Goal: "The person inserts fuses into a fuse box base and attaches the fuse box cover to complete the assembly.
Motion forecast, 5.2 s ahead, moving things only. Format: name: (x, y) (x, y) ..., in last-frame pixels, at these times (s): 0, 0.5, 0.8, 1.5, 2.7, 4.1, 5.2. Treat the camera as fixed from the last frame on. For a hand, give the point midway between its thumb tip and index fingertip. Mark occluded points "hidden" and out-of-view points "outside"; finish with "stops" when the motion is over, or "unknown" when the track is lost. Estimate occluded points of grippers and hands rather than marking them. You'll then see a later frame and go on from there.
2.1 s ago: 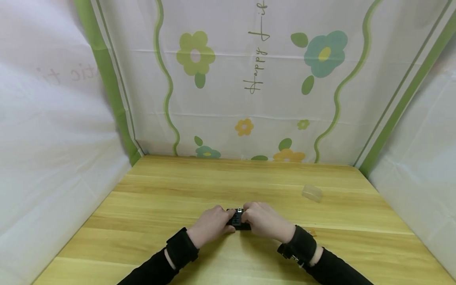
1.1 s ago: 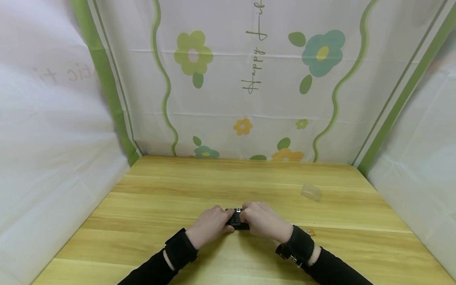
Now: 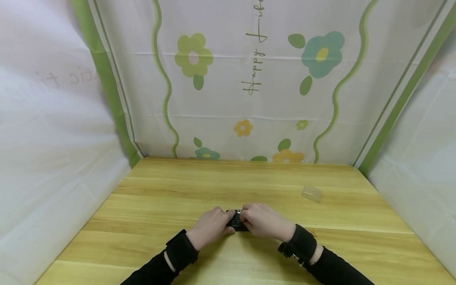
right hand: (245, 226) (244, 226) (244, 226) (243, 226) (247, 220) (293, 209) (307, 221)

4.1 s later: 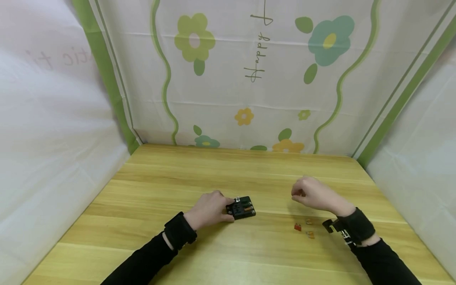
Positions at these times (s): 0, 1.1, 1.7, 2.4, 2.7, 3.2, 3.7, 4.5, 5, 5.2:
right hand: (293, 200) (307, 212) (311, 215) (308, 216) (308, 217) (308, 218) (311, 221) (312, 221) (312, 219) (311, 217)

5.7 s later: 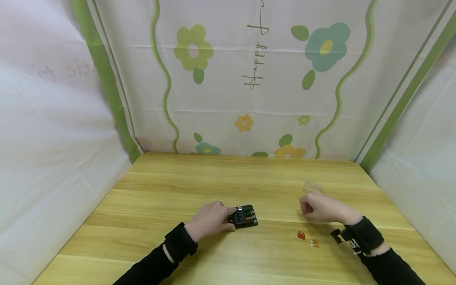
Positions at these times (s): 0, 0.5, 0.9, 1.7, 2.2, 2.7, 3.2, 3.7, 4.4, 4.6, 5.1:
amber blade fuse: (304, 214) (300, 213) (299, 212) (297, 208) (296, 208) (295, 210) (292, 210) (290, 210) (283, 206) (277, 203) (258, 202)
right hand: (308, 216) (304, 216) (301, 214) (299, 211) (298, 210) (296, 211) (293, 212) (291, 210) (283, 207) (277, 204) (257, 204)

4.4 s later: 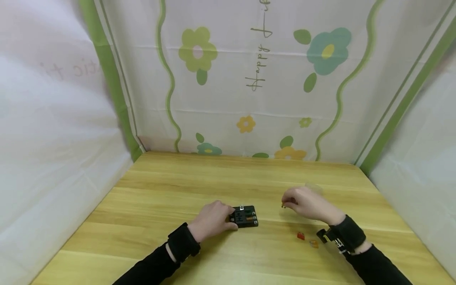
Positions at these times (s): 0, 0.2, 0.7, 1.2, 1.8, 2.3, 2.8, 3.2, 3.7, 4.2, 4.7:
amber blade fuse: (284, 206) (278, 203) (259, 202) (239, 208) stops
right hand: (284, 207) (277, 204) (258, 204) (241, 210) stops

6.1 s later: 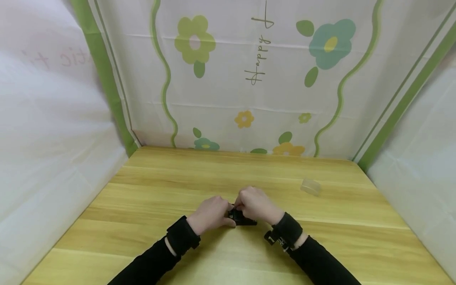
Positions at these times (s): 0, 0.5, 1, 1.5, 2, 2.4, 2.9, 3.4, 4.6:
right hand: (237, 209) (237, 209) (237, 209) (237, 209) (237, 209) (238, 207) (241, 203) (244, 202) (283, 208)

